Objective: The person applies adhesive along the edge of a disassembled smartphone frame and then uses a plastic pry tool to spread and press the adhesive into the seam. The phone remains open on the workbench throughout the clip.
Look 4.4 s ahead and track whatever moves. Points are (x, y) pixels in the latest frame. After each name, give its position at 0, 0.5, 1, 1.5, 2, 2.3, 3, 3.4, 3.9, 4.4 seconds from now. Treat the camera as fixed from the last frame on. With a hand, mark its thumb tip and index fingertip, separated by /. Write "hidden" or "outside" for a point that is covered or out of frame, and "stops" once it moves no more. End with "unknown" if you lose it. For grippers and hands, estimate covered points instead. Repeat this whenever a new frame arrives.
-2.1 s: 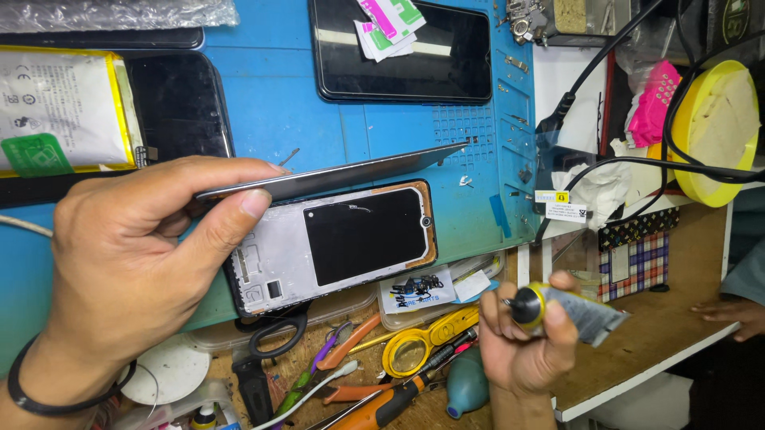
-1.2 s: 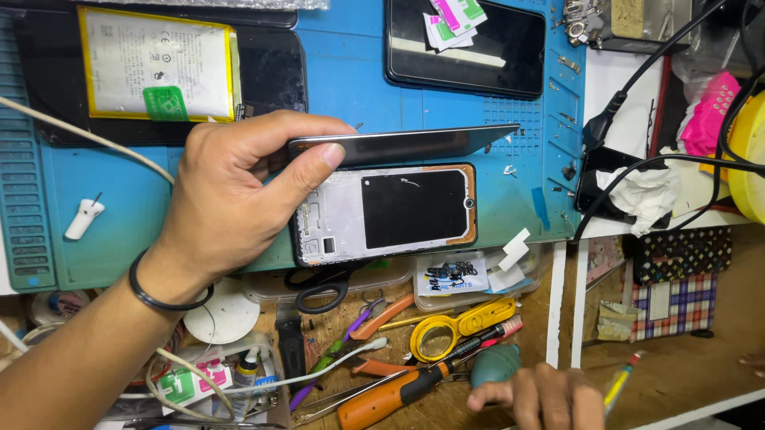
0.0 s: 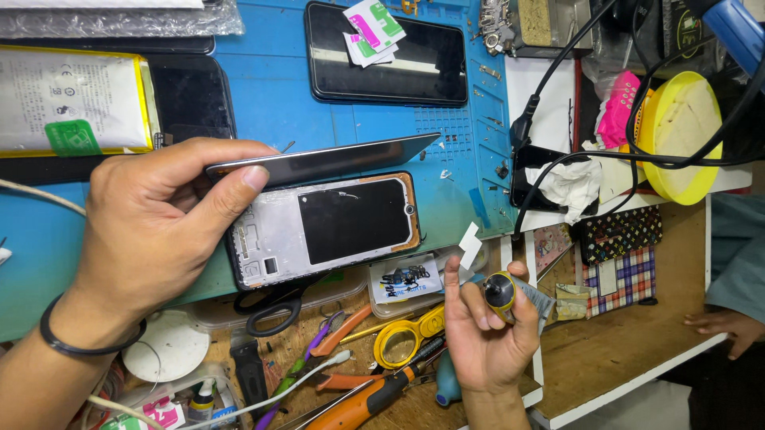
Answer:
T-7000 glue tube: (519, 297) (553, 292) (565, 315) (603, 326) (610, 421) (585, 343) (575, 316) (532, 275) (522, 268) (525, 268)
clear plastic film with white labels: (470, 245) (506, 249) (517, 268) (561, 272) (523, 353) (449, 311) stops
right hand: (517, 291)/(518, 276) (557, 279)/(559, 262) (568, 302)/(566, 284) (602, 308)/(603, 291) (565, 399)/(560, 375) (539, 334)/(536, 313) (539, 301)/(544, 279) (494, 263)/(497, 243) (483, 261)/(485, 243) (484, 261)/(485, 243)

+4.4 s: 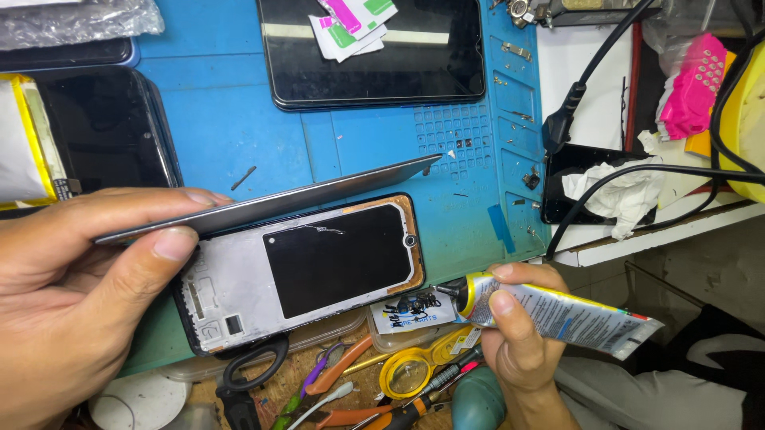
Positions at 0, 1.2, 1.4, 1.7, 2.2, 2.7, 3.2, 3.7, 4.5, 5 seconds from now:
right hand: (505, 302)/(506, 276) (493, 300)/(493, 277) (493, 298)/(492, 277) (493, 297)/(493, 276) (494, 297)/(495, 277) (495, 293)/(495, 274) (494, 297)/(494, 278) (489, 299)/(489, 279) (495, 293)/(495, 275) (496, 290)/(499, 270)

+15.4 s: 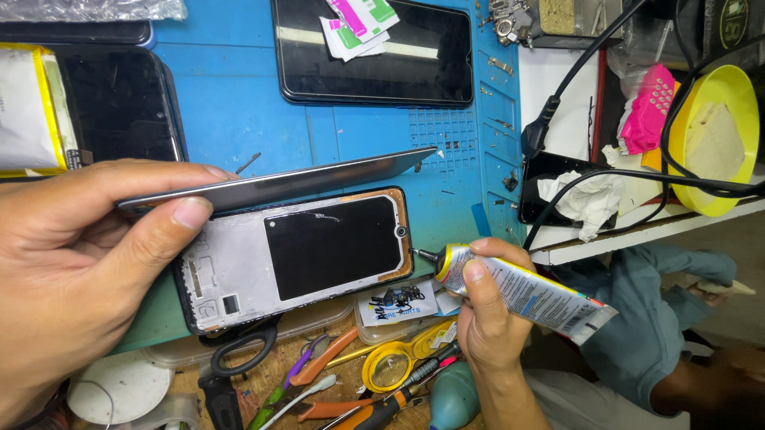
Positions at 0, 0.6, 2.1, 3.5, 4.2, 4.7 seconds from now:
T-7000 glue tube: (524, 289) (523, 289) (525, 290) (543, 300) outside outside
detached phone screen panel: (281, 180) (282, 180) (281, 179) (289, 179) (292, 187) (286, 204)
left hand: (201, 199)/(213, 175) (199, 199)/(213, 175) (198, 198)/(213, 175) (206, 198)/(209, 176) (196, 202)/(207, 173) (187, 208)/(203, 178)
right hand: (475, 269)/(481, 250) (475, 270)/(481, 250) (476, 270)/(480, 253) (500, 292)/(500, 281) outside outside

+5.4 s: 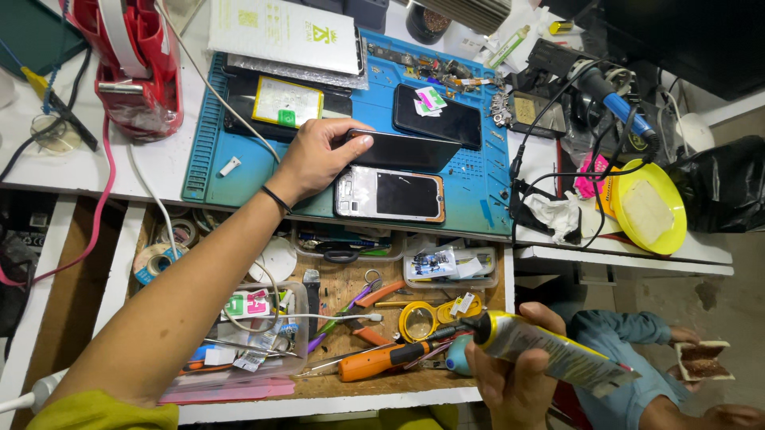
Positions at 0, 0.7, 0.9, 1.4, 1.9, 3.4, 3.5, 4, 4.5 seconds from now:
T-7000 glue tube: (552, 351) (503, 356) (474, 350) (384, 290) (347, 287) (410, 302) stops
right hand: (543, 358)/(528, 308) (494, 345)/(445, 358) (457, 383)/(431, 358) (385, 310)/(364, 284) (361, 293)/(326, 291) (428, 314)/(417, 319) (424, 312)/(416, 315) (421, 300)/(414, 298) (425, 299)/(422, 295)

